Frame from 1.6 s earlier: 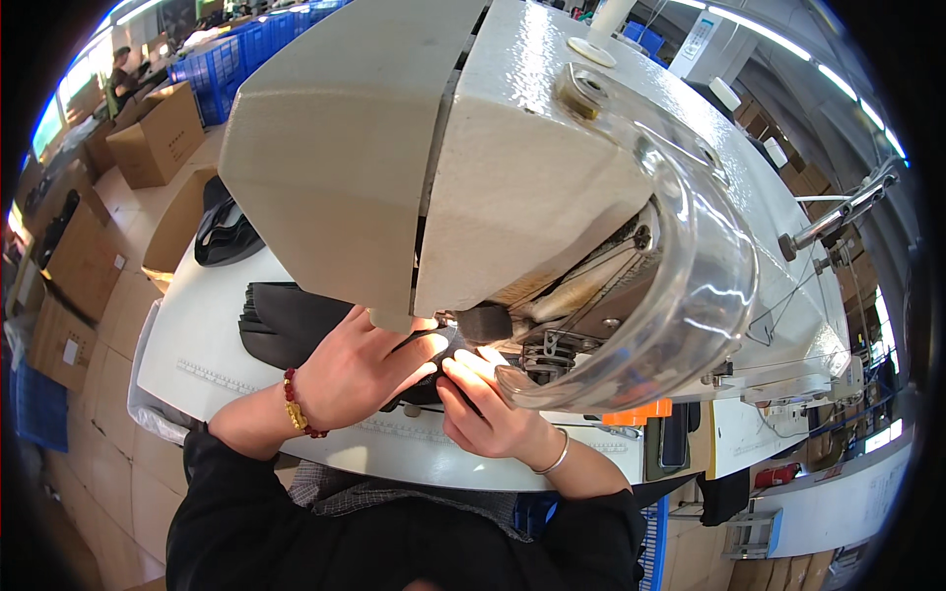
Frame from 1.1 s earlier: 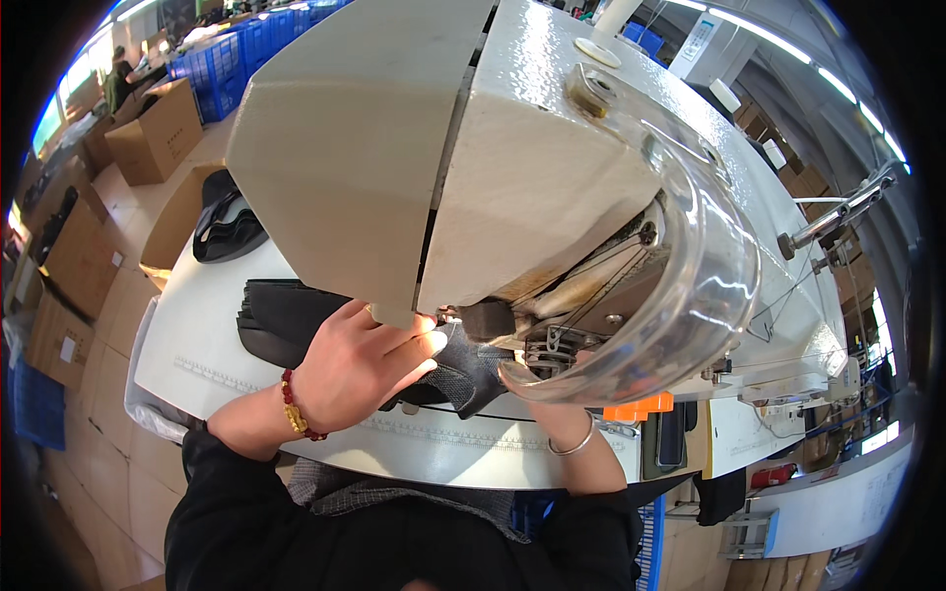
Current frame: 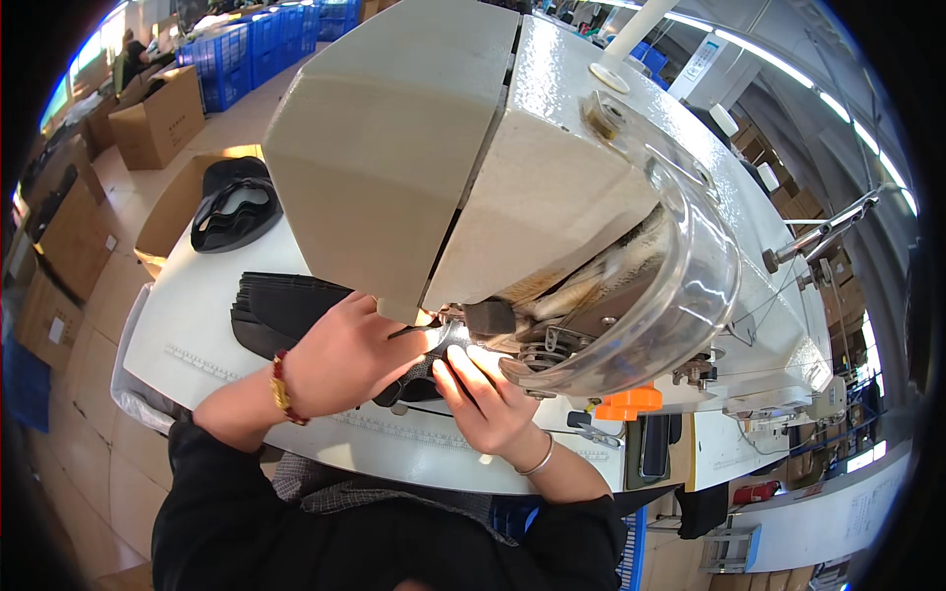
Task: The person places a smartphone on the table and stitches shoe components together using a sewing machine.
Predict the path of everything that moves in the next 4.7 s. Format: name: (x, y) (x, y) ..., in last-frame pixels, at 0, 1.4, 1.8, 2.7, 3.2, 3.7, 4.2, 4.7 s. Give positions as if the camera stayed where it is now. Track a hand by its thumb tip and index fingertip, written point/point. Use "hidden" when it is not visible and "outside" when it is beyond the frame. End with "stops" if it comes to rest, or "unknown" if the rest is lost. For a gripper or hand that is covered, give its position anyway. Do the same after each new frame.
black mesh shoe upper: (426, 378) (440, 382) (451, 384) (445, 371) (448, 370) (452, 373) (449, 375) (443, 374)
black leather shoe panel: (414, 337) (416, 352) (429, 361) (378, 402) (389, 407) (391, 413) (392, 403) (389, 387)
left hand: (403, 361)/(419, 346) (415, 381)/(427, 347) (433, 370)/(439, 340) (380, 392)/(413, 379) (389, 392)/(413, 382) (393, 393)/(413, 380) (394, 377)/(414, 361) (415, 337)/(422, 324)
right hand: (452, 383)/(446, 372) (435, 387)/(433, 402) (438, 383)/(433, 395) (430, 389)/(436, 401) (419, 398)/(446, 420) (418, 412)/(436, 431) (427, 402)/(433, 427) (444, 378)/(440, 429)

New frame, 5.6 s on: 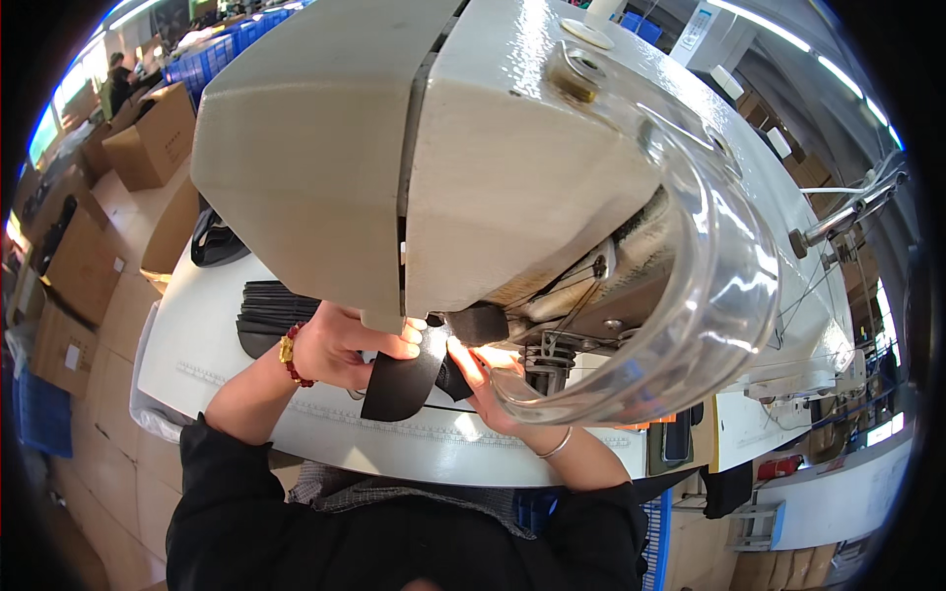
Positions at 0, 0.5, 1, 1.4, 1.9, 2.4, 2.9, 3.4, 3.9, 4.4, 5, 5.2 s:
black mesh shoe upper: (454, 375) (451, 369) (450, 364) (456, 359) (458, 379) (449, 401) (446, 387) (453, 381) (470, 370) (450, 345) (405, 323) (392, 316)
black leather shoe panel: (404, 378) (403, 375) (410, 368) (416, 364) (427, 359) (428, 360) (424, 344) hidden hidden hidden hidden hidden
left hand: (405, 368)/(411, 355) (405, 354)/(415, 344) (410, 345)/(424, 331) (406, 349)/(419, 321) (395, 377)/(404, 363) (397, 370)/(402, 364) (396, 346)/(408, 335) (409, 338)/(408, 327) (416, 335)/(413, 308) (423, 335)/(424, 304) (428, 322)/(423, 299) (431, 317)/(430, 284)
right hand: (464, 395)/(448, 340) (494, 356)/(462, 345) (459, 372)/(458, 357) (474, 375)/(472, 357) (441, 417)/(469, 402) (439, 431)/(433, 418) (450, 398)/(443, 374) (479, 391)/(470, 358) (496, 367)/(499, 332) (468, 371)/(452, 357) (500, 364)/(500, 363) (497, 356)/(497, 353)

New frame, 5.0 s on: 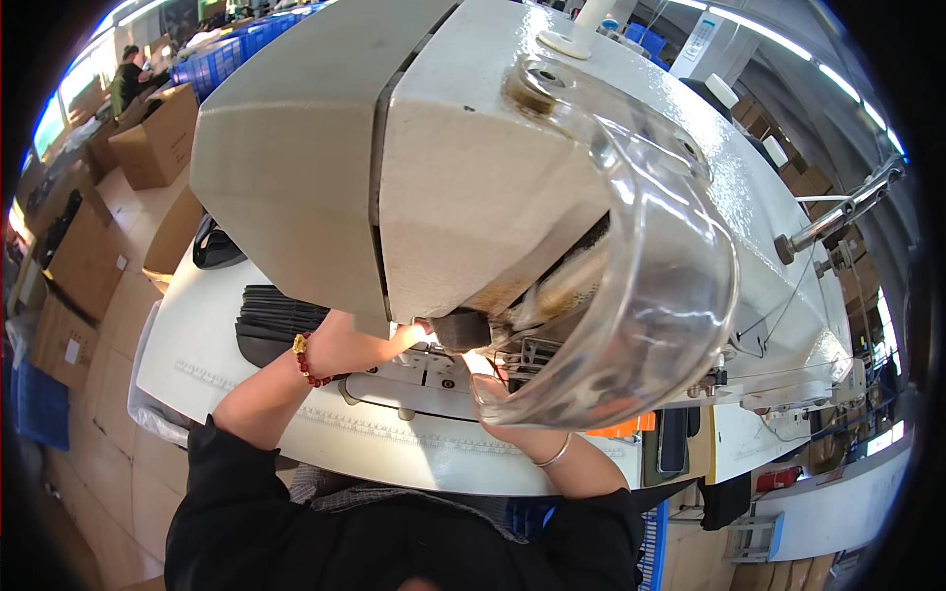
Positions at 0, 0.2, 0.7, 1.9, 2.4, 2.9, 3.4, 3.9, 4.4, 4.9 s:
black mesh shoe upper: (381, 335) (365, 329) (331, 318) (225, 231) (215, 229) stops
black mesh shoe upper: hidden hidden hidden hidden (598, 543) (552, 460) (424, 368) (428, 375) (432, 374) (461, 378)
black leather shoe panel: hidden hidden hidden hidden hidden (299, 351) (294, 327) (303, 335) (307, 335) (298, 334)
left hand: (423, 329)/(418, 306) (426, 324)/(426, 291) (374, 276)/(386, 235) (227, 229)/(230, 196) (301, 323)/(300, 284) (340, 389)/(351, 360) (376, 371)/(398, 340) (405, 382)/(414, 358) stops
right hand: (496, 373)/(496, 372) (492, 365)/(492, 361) (499, 379)/(491, 369) (650, 531)/(652, 532) (643, 544)/(646, 543) (609, 461)/(615, 433) (434, 388)/(423, 371) (442, 394)/(437, 392) (442, 394)/(433, 388) (502, 366)/(519, 331)

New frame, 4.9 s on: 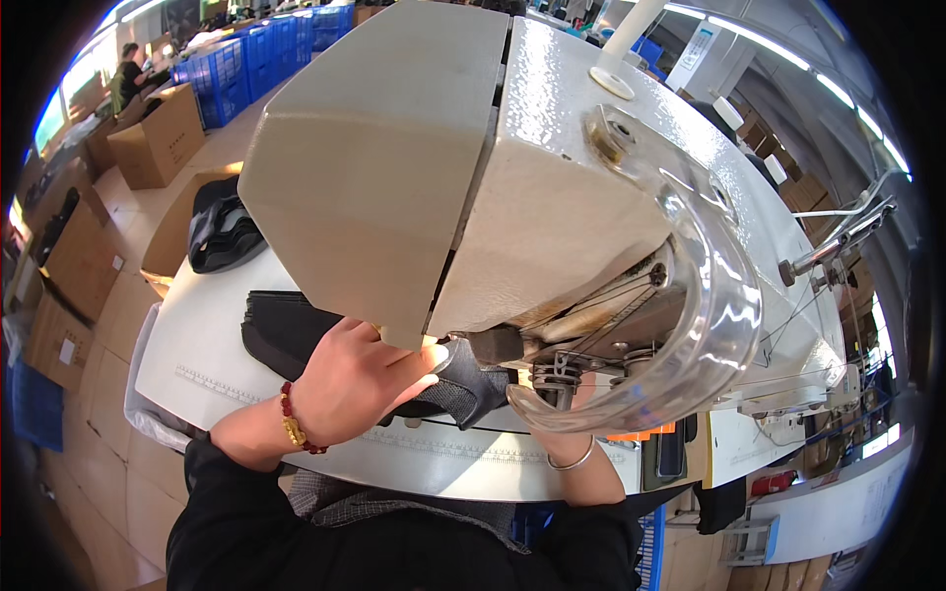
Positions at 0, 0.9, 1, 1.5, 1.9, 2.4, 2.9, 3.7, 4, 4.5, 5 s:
black mesh shoe upper: (470, 387) (437, 384) (435, 386) (419, 382) (423, 384) (452, 397) (465, 393) (451, 400) stops
black leather shoe panel: (307, 343) (309, 346) (307, 346) (366, 362) (392, 367) (427, 365) (441, 370) (388, 428) stops
left hand: (421, 389)/(426, 362) (427, 373)/(426, 356) (427, 371)/(426, 355) (367, 382)/(409, 374) (387, 412)/(419, 370) (428, 398)/(443, 356) (444, 391)/(451, 356) (405, 416)/(433, 386) (387, 422)/(420, 404) (396, 425)/(423, 405) (396, 417)/(415, 410)
right hand: (505, 374)/(522, 340) (460, 394)/(455, 381) (461, 393)/(457, 381) (460, 396)/(452, 385) (468, 395)/(460, 371) (441, 400)/(434, 412) (447, 398)/(440, 396) (440, 403)/(442, 419) (445, 401)/(459, 433) (445, 396)/(449, 440) (445, 396)/(455, 441)

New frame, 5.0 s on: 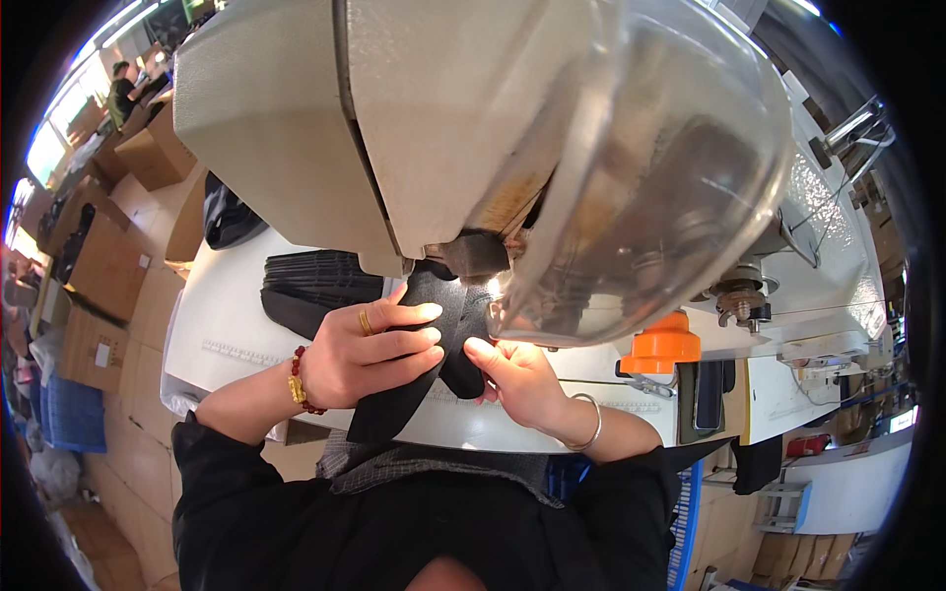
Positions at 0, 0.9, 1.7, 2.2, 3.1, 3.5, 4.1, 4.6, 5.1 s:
black mesh shoe upper: (467, 340) (480, 334) (478, 326) (473, 322) (469, 322) (477, 326) (460, 359) (464, 344) (487, 330)
black leather shoe panel: (405, 378) (417, 376) (421, 355) (425, 341) (435, 323) (436, 317) (444, 316) (441, 298) hidden
left hand: (412, 364)/(430, 355) (413, 362)/(427, 353) (425, 322)/(423, 311) (427, 319)/(438, 299) (411, 298)/(424, 293) (421, 325)/(421, 296) (419, 333)/(416, 324) (415, 310)/(426, 291) (433, 305)/(430, 285)
right hand: (464, 341)/(478, 389) (461, 373)/(452, 369) (481, 340)/(479, 374) (518, 312)/(499, 307) (495, 331)/(491, 318) (495, 343)/(512, 346) (484, 386)/(490, 371) (502, 382)/(480, 358) (530, 371)/(502, 343)

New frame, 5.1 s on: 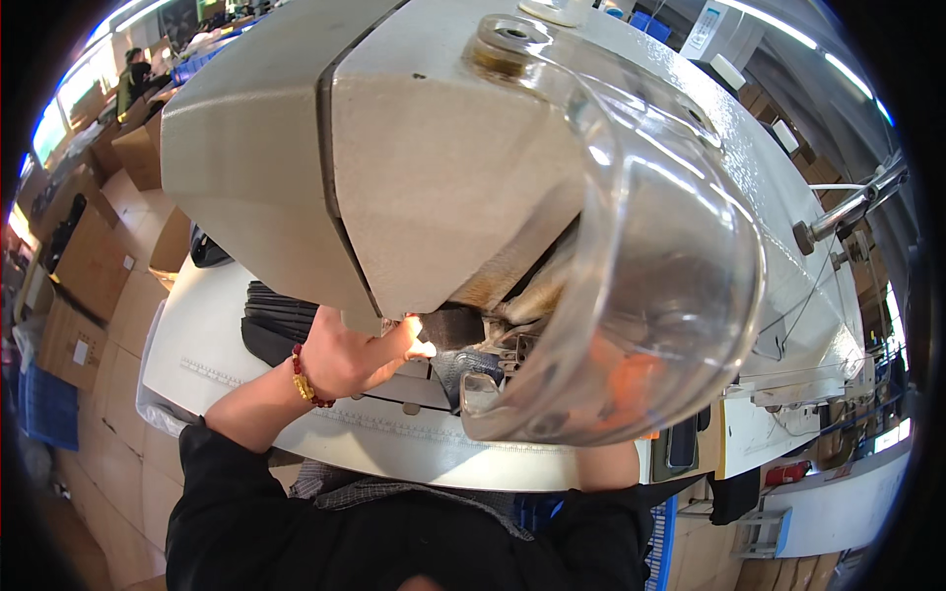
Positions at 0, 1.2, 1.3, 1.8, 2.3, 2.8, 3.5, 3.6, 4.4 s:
black mesh shoe upper: (464, 372) hidden hidden hidden (267, 182) (230, 207) (234, 202) (232, 202) (244, 211)
stack of black shoe uppers: (208, 251) (208, 251) (208, 251) (208, 251) (208, 251) (208, 251) (212, 212) (210, 212) (200, 229)
left hand: (412, 346)/(411, 327) (430, 321)/(425, 267) (430, 321)/(426, 273) (419, 318)/(423, 290) (291, 248)/(278, 234) (248, 240)/(239, 224) (240, 245)/(233, 206) (240, 242)/(233, 202) (282, 261)/(275, 207)
right hand: (505, 412)/(478, 384) (483, 370)/(480, 359) (487, 368)/(483, 358) (492, 366)/(475, 344) (622, 379)/(610, 363) (700, 466)/(694, 458) (662, 530)/(665, 531) (651, 529)/(656, 531) (633, 532)/(636, 533)

